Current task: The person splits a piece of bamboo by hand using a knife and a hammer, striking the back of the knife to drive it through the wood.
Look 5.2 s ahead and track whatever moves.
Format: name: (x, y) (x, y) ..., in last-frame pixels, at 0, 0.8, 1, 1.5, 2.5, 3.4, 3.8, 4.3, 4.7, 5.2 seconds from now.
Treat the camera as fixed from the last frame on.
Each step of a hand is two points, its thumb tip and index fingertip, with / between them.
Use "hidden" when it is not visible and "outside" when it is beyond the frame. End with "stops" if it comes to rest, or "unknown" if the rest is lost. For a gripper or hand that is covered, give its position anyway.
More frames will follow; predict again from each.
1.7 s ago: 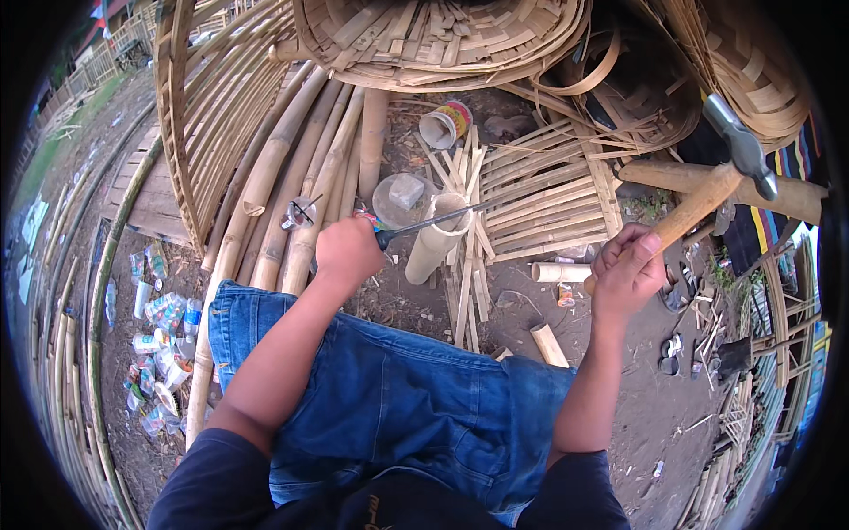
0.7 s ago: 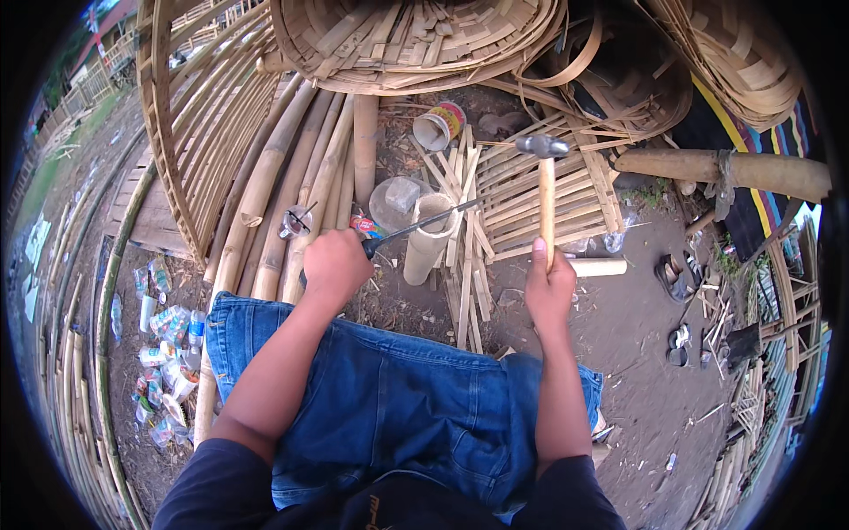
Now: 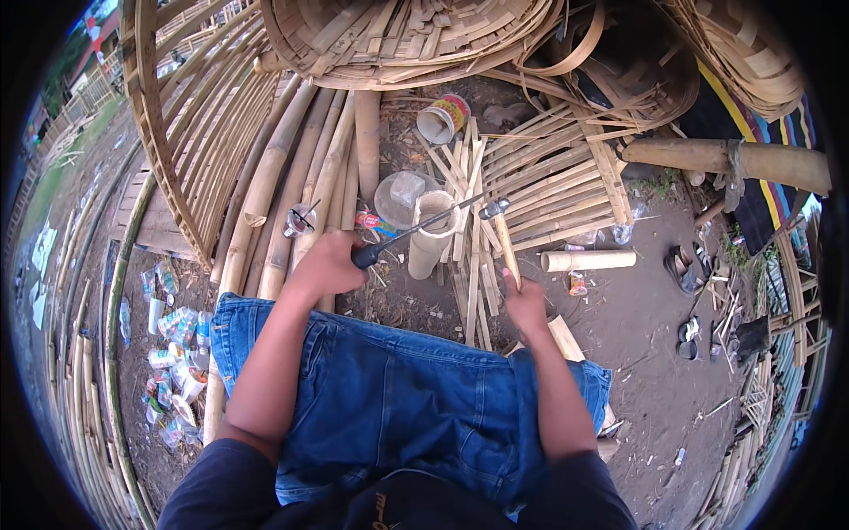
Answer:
wooden-handled hammer: (505, 241) (486, 231) (474, 241) (476, 238) (465, 239) (489, 239) (520, 216) (481, 244) stops
left hand: (369, 272)/(360, 250) (389, 266)/(372, 257) (389, 264)/(374, 254) (389, 260)/(373, 254) (389, 264)/(367, 260) (392, 270)/(373, 263) (389, 269)/(374, 257) (372, 270)/(375, 239) stops
right hand: (507, 272)/(508, 292) (489, 272)/(493, 295) (480, 278)/(487, 297) (485, 278)/(490, 300) (469, 281)/(477, 299) (494, 279)/(500, 297) (519, 262)/(522, 291) (492, 279)/(499, 300) (496, 272)/(503, 289) (488, 276)/(497, 288)

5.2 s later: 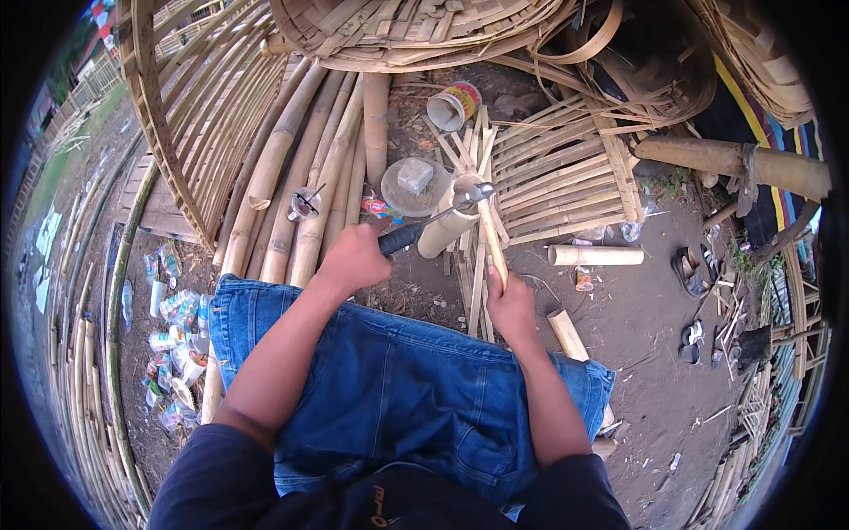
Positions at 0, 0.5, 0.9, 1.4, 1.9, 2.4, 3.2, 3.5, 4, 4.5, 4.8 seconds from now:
wooden-handled hammer: (491, 231) (505, 220) (493, 237) (493, 233) (502, 240) (498, 234) (531, 219) (543, 213) (510, 229) (527, 217) (575, 213)
black-handled knife: (426, 224) (428, 229) (428, 229) (429, 231) (427, 228) (427, 230) (423, 235) (416, 221) (419, 244) (424, 232) (421, 232)
hollow bamboo tube: (448, 223) (452, 223) (449, 225) (449, 226) (451, 223) (448, 226) (453, 226) (451, 224) (457, 240) (456, 228) (457, 226)
left hand: (379, 257)/(384, 224) (379, 261)/(386, 226) (378, 260)/(385, 229) (380, 261)/(387, 229) (379, 260)/(386, 229) (377, 260)/(385, 227) (372, 260)/(380, 229) (354, 244)/(361, 229) (355, 254)/(365, 237) (362, 250)/(366, 234) (366, 254)/(371, 240)
right hand: (492, 268)/(501, 281) (513, 258)/(514, 285) (496, 278)/(507, 292) (499, 274)/(505, 295) (498, 275)/(505, 296) (506, 271)/(510, 287) (526, 257)/(527, 281) (541, 252)/(541, 273) (505, 261)/(507, 278) (520, 252)/(521, 275) (540, 235)/(543, 261)

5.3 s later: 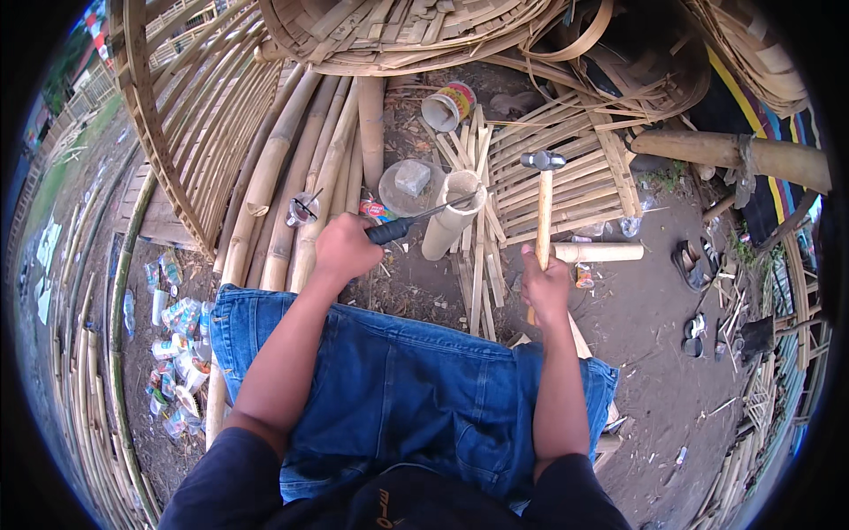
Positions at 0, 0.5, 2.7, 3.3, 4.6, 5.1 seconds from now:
wooden-handled hammer: (544, 216) (505, 214) (460, 231) (497, 177) (671, 106) (466, 224)
black-handled knife: (417, 219) (418, 202) (434, 212) (421, 199) (425, 210) (439, 223)
hollow bamboo tube: (451, 216) (442, 209) (443, 216) (437, 204) (440, 204) (451, 210)
left hand: (369, 248)/(371, 235) (376, 234)/(375, 219) (382, 217)/(371, 202) (374, 213)/(369, 205) (398, 246)/(386, 240) (399, 256)/(393, 250)
right hand: (525, 247)/(529, 269) (498, 253)/(504, 283) (461, 266)/(467, 292) (502, 220)/(503, 258) (652, 153)/(614, 187) (466, 261)/(473, 288)

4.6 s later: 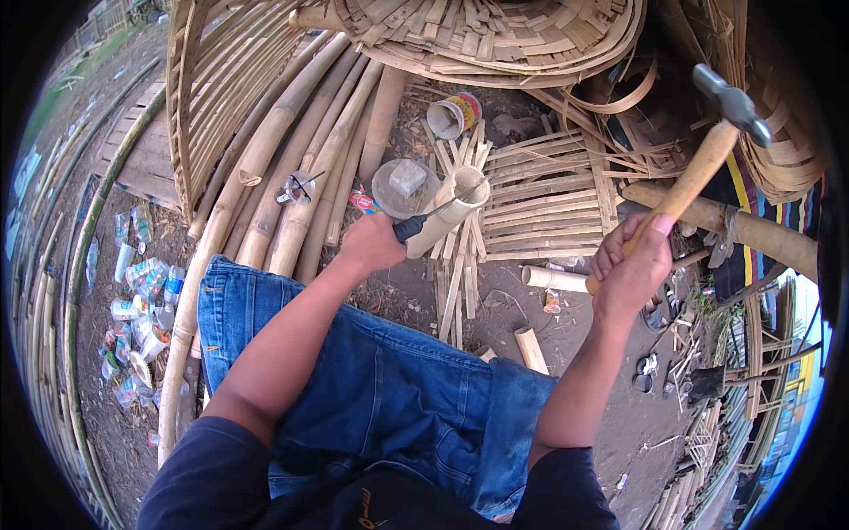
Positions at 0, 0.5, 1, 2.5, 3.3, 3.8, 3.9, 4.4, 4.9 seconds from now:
wooden-handled hammer: (690, 183) (467, 236) (531, 241) (499, 242) (505, 240) (487, 269) (486, 260) (513, 239) (496, 241)
black-handled knife: (430, 215) (441, 230) (420, 199) (417, 206) (421, 211) (406, 184) (373, 180) (410, 203) (406, 210)
hollow bamboo tube: (446, 212) (455, 220) (441, 213) (447, 222) (450, 226) (437, 197) (413, 187) (441, 215) (445, 225)
left hand: (397, 245)/(384, 237) (396, 255)/(389, 247) (374, 224)/(367, 211) (360, 218)/(356, 210) (361, 224)/(367, 210) (360, 216)/(357, 205) (345, 211)/(337, 204) (347, 216)/(347, 207) (348, 217)/(345, 208)
right hand: (666, 216)/(626, 235) (462, 271)/(461, 297) (524, 268)/(512, 295) (498, 273)/(491, 294) (505, 271)/(496, 296) (486, 283)/(481, 305) (487, 279)/(481, 305) (507, 269)/(494, 296) (495, 271)/(487, 298)

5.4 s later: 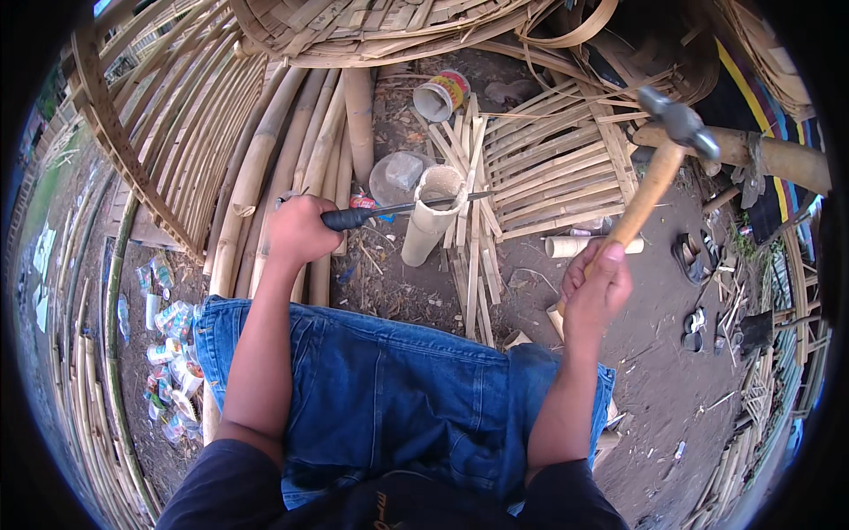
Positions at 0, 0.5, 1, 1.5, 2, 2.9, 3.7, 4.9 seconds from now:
wooden-handled hammer: (650, 189) (523, 231) (496, 221) (507, 230) (499, 222) (486, 212) (484, 217) (503, 234)
black-handled knife: (393, 209) (375, 197) (393, 216) (392, 195) (400, 202) (386, 201) (392, 207) (401, 215)
hollow bamboo tube: (431, 216) (414, 199) (440, 218) (432, 199) (437, 206) (423, 203) (430, 207) (439, 212)
left hand: (330, 231)/(332, 220) (319, 232)/(322, 224) (332, 235)/(336, 222) (336, 231)/(338, 219) (342, 232)/(341, 221) (333, 239)/(331, 227) (336, 234)/(337, 221) (341, 243)/(341, 228)
right hand: (620, 245)/(584, 259) (515, 257)/(507, 286) (503, 249)/(501, 279) (498, 258)/(496, 281) (496, 249)/(494, 279) (485, 243)/(484, 273) (485, 248)/(483, 276) (483, 268)/(493, 278)

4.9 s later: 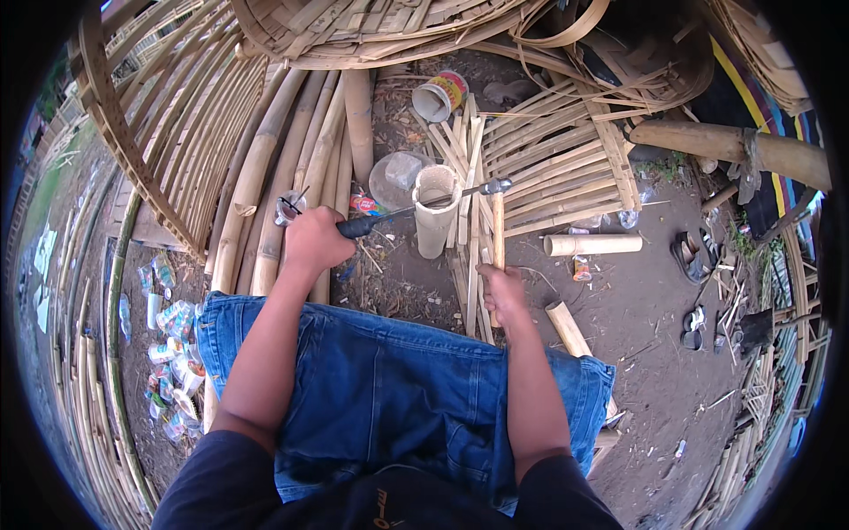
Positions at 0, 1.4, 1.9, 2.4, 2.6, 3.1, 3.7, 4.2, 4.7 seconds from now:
wooden-handled hammer: (499, 232) (508, 226) (508, 225) (684, 283) (509, 240) (492, 233) (504, 253) (491, 222) (455, 230)
black-handled knife: (398, 213) (382, 196) (400, 222) (398, 224) (397, 207) (411, 222) (366, 192) (370, 192) (349, 181)
hollow bamboo tube: (435, 211) (418, 201) (443, 219) (436, 221) (432, 204) (448, 218) (404, 192) (403, 192) (386, 186)
left hand: (340, 241)/(340, 226) (336, 230)/(326, 223) (352, 248)/(348, 234) (343, 250)/(343, 236) (353, 242)/(349, 233) (356, 250)/(357, 235) (336, 234)/(330, 218) (355, 236)/(341, 223) (342, 217)/(330, 216)
right hand: (479, 265)/(490, 275) (491, 259)/(500, 269) (487, 259)/(495, 269) (623, 225)/(606, 258) (488, 269)/(493, 281) (482, 263)/(490, 281) (488, 277)/(492, 285) (472, 260)/(481, 282) (449, 271)/(463, 295)

